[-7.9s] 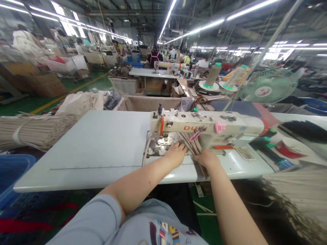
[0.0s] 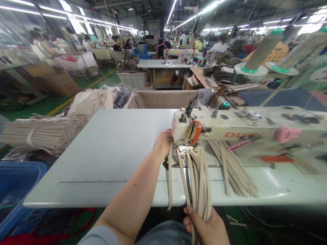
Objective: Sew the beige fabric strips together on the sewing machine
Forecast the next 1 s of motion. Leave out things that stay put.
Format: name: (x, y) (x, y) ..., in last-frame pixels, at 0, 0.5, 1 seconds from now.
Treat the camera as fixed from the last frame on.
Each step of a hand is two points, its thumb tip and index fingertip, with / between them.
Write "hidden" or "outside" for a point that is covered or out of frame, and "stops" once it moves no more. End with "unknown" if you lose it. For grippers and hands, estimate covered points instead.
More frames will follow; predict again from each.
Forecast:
left hand: (172, 141)/(177, 140) (172, 141)/(176, 140) (173, 151)/(173, 133)

